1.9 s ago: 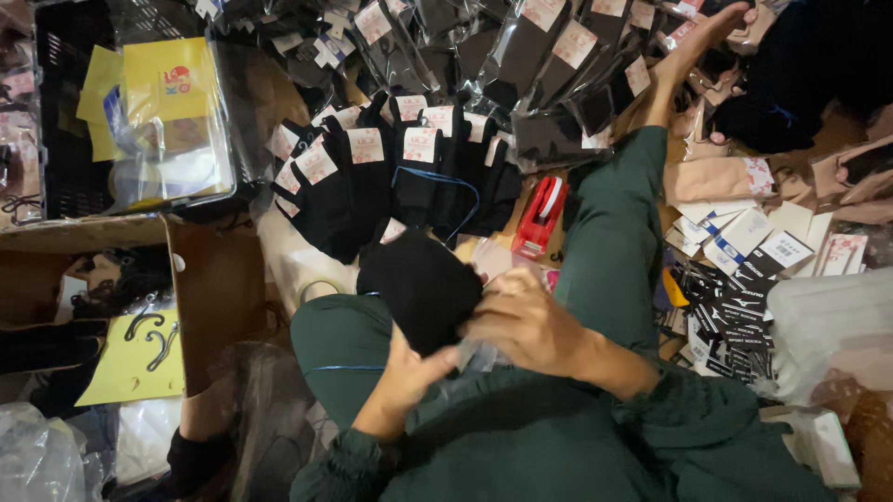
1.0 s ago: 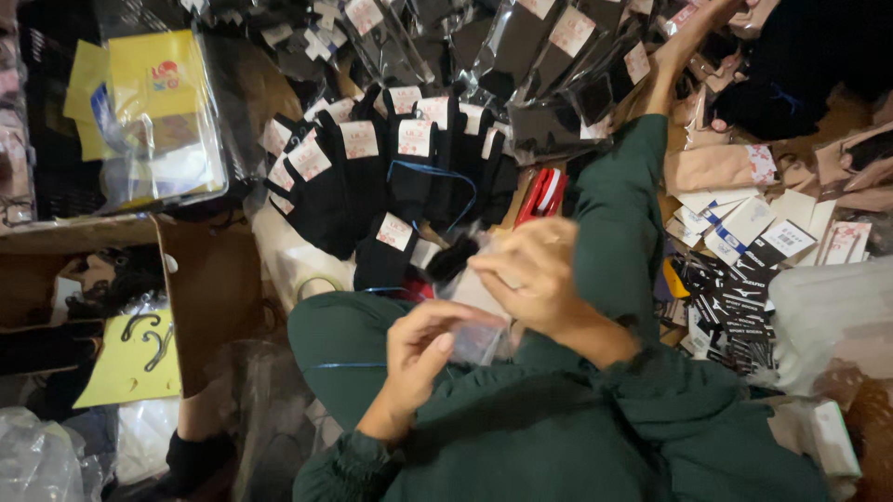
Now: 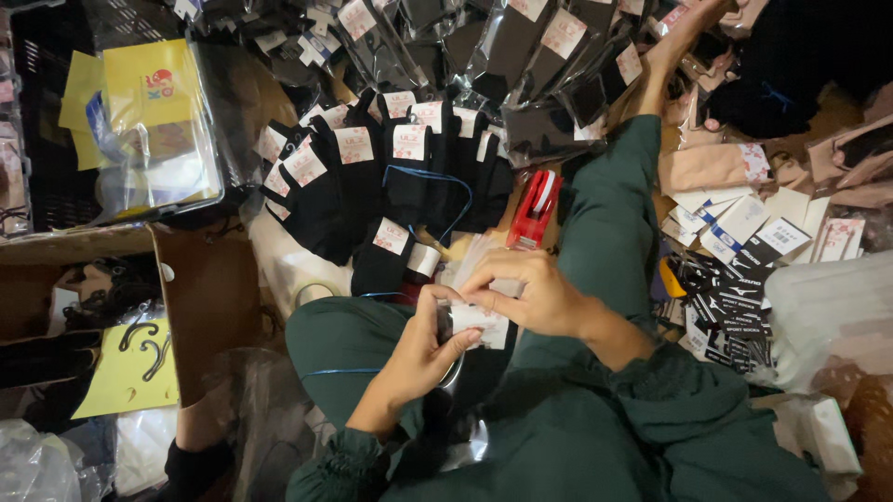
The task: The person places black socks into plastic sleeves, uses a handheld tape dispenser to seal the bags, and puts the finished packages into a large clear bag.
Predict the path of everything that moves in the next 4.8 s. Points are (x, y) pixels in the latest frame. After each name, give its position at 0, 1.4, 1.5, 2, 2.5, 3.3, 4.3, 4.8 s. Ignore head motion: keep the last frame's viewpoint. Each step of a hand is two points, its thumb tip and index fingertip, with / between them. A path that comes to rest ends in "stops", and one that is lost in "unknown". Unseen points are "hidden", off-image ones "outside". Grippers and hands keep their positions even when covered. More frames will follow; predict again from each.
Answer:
black socks with floral label: (470, 360) (471, 306) (468, 322) (460, 346) (421, 333) (430, 312) hidden hidden
clear plastic sleeve: (466, 383) (477, 347) (477, 356) (459, 332) (406, 313) (427, 298) hidden hidden
black socks with floral label: (381, 259) (381, 259) (381, 259) (381, 259) (381, 259) (381, 259) (381, 259) (487, 198)
clear plastic sleeve: hidden hidden hidden hidden hidden hidden (471, 324) (475, 302)
left hand: (478, 335)/(457, 304) (383, 286)/(380, 261) (413, 333)/(395, 263) (417, 313)/(440, 289) (348, 292)/(359, 288) (393, 301)/(410, 298) (439, 305)/(438, 300) (455, 307)/(460, 318)
right hand: (460, 297)/(461, 298) (500, 362)/(485, 368) (510, 369)/(480, 371) (484, 283)/(473, 274) (530, 234)/(540, 228) (448, 272)/(445, 236) (435, 265)/(423, 254) (502, 158)/(493, 160)

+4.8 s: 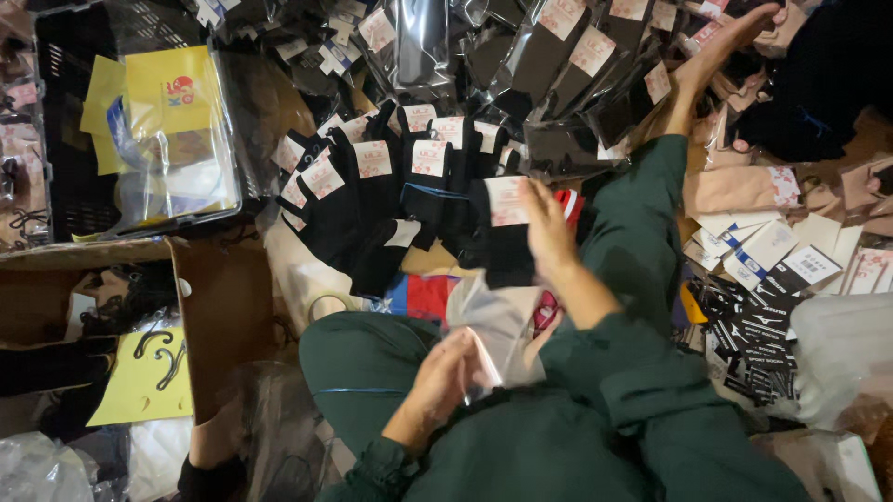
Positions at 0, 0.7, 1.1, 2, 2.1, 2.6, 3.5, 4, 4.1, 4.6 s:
black socks with floral label: (509, 231) (499, 349) (502, 322) (496, 351) (474, 356) (487, 333) (466, 355) (481, 325) (464, 337) (444, 376)
clear plastic sleeve: (491, 332) (402, 265) (448, 334) (379, 296) (385, 281) (431, 234) (482, 341) (481, 325) (466, 333) (455, 395)
left hand: (471, 338)/(476, 349) (422, 345)/(425, 342) (332, 381)/(387, 271) (356, 283)/(375, 302) (393, 292)/(411, 305) (484, 354)/(472, 310) (488, 382)/(465, 313) (467, 401)/(524, 384) (426, 347)/(501, 339) (432, 324)/(426, 300)
right hand: (525, 186)/(514, 186) (501, 356)/(491, 316) (507, 311)/(499, 274) (498, 337)/(499, 303) (474, 343)/(478, 318) (492, 311)/(490, 296) (492, 341)/(504, 351) (497, 330)/(509, 340) (471, 397)/(476, 393) (465, 472)/(474, 466)

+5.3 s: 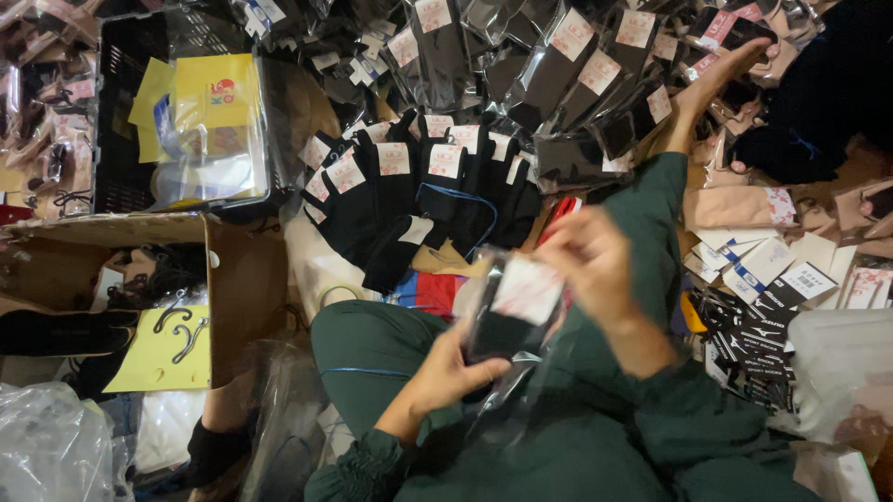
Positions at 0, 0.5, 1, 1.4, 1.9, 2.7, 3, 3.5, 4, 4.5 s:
black socks with floral label: (513, 314) (481, 293) (505, 332) (478, 332) (485, 334) (527, 72) hidden hidden hidden hidden
clear plastic sleeve: (507, 342) (486, 314) (502, 312) (473, 324) (480, 326) (527, 78) hidden hidden hidden hidden
black socks with floral label: (396, 255) (396, 255) (396, 255) (396, 255) (396, 255) (396, 255) (396, 255) (454, 252) (566, 235) (532, 341)
clear plastic sleeve: hidden hidden hidden hidden hidden hidden (501, 324) (495, 330) (496, 310) (480, 311)
left hand: (511, 366)/(502, 325) (453, 300)/(470, 311) (460, 298)/(479, 290) (440, 313)/(456, 311) (447, 311)/(461, 311) (480, 301)/(469, 287) (479, 333)/(459, 296) (477, 309)/(470, 313) (482, 312)/(480, 317) (479, 323)/(479, 326)
right hand: (540, 248)/(549, 226) (506, 326)/(490, 325) (504, 277)/(497, 282) (557, 257)/(567, 257) (527, 284)/(528, 288) (514, 147)/(578, 99) (417, 251)/(391, 217) (452, 229)/(461, 228) (583, 198)/(578, 192) (538, 347)/(529, 309)

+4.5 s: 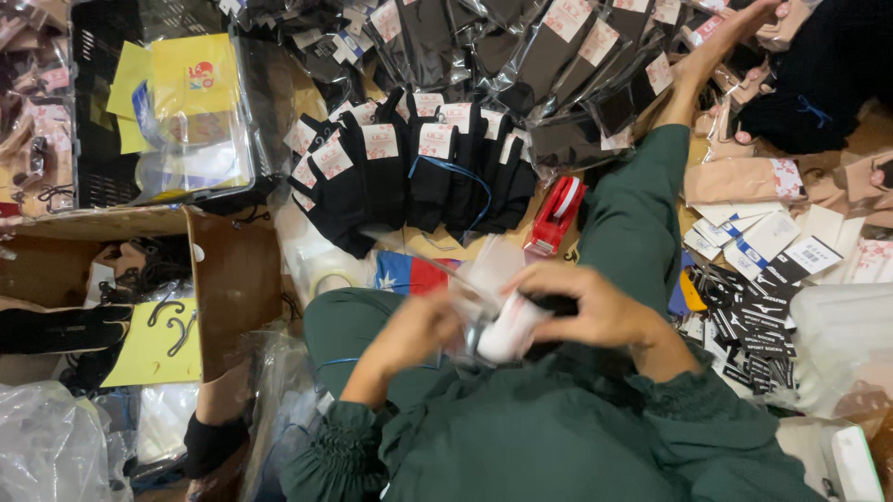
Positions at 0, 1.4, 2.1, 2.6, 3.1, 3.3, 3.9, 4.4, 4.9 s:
black socks with floral label: (519, 330) (503, 317) (487, 320) (503, 342) (466, 288) (482, 292) (484, 298) (479, 355) (496, 342)
clear plastic sleeve: (467, 300) (390, 274) (469, 228) (471, 286) (488, 319) (492, 309) (484, 308) (481, 381) (496, 356)
left hand: (467, 312)/(467, 315) (373, 255)/(378, 261) (495, 317)/(502, 284) (485, 325)/(504, 293) (486, 319)/(452, 247) (499, 311)/(501, 266) (424, 305)/(515, 329) (456, 305)/(456, 282) (507, 366)/(495, 318)
right hand: (523, 338)/(515, 300) (500, 318)/(511, 286) (488, 304)/(504, 263) (481, 293)/(484, 277) (492, 315)/(497, 320) (491, 289)/(504, 299) (487, 328)/(493, 334) (484, 321)/(477, 277) (511, 273)/(520, 244)

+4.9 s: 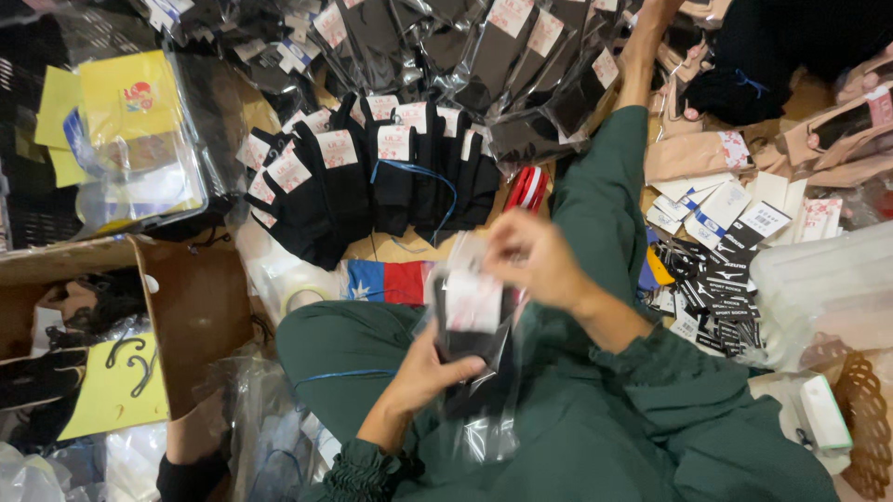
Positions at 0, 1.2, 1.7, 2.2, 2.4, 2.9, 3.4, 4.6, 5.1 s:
black socks with floral label: (473, 342) (469, 353) (449, 338) (451, 338) (450, 340) (445, 343) (430, 339) (432, 300) (452, 219)
clear plastic sleeve: (474, 356) (463, 333) (439, 325) (444, 325) (443, 329) (439, 330) (420, 323) (431, 303) (454, 224)
red tape dispenser: (525, 198) (525, 198) (525, 198) (523, 206) (533, 213) (525, 218) stops
red tape dispenser hub: (530, 187) (530, 187) (530, 187) (532, 192) (549, 202) (539, 211) stops
empty white tape core: (533, 185) (533, 185) (533, 185) (533, 191) (551, 201) (540, 210) stops
left hand: (487, 364)/(470, 317) (419, 301)/(435, 298) (390, 305)/(406, 303) (394, 306)/(414, 300) (394, 308)/(411, 305) (408, 299)/(404, 294) (392, 301)/(377, 279) (421, 325)/(371, 278) (297, 297)/(281, 296)
right hand: (480, 271)/(486, 241) (467, 269)/(461, 274) (520, 231)/(522, 230) (525, 241)/(521, 246) (521, 241)/(515, 245) (490, 247)/(491, 247) (490, 257)/(485, 263) (470, 304)/(481, 295) (501, 220)/(546, 220)

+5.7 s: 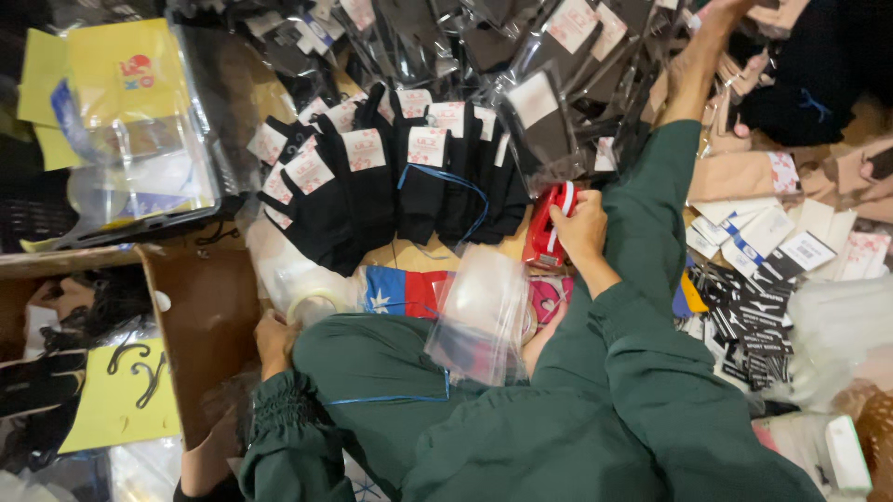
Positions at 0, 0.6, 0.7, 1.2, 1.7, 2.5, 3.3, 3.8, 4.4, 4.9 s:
roll of clear tape: (313, 310) (348, 383) (368, 408) (369, 420) stops
red tape dispenser hub: (562, 204) (572, 211) (571, 204) (495, 347) (505, 477) (479, 483) (487, 464) (493, 445) (486, 444) (489, 464)
empty white tape core: (567, 201) (576, 206) (577, 199) (495, 336) (487, 474) (456, 482) (483, 461) (483, 427) (476, 421) (459, 407)
left hand: (303, 323)/(286, 325) (320, 400)/(301, 382) (339, 418)/(334, 398) (453, 423)/(400, 355) outside/(484, 406) outside/(457, 416) outside/(466, 405) (468, 466)/(471, 432) (457, 447)/(466, 438) (456, 424)/(460, 412)
right hand: (553, 208)/(579, 197) (564, 211)/(584, 210) (565, 200)/(585, 198) (517, 367)/(523, 326) (521, 477)/(520, 462) (514, 476)/(512, 460) (514, 479)/(500, 412) (518, 412)/(506, 402) (507, 402)/(496, 416) (496, 437)/(475, 370)

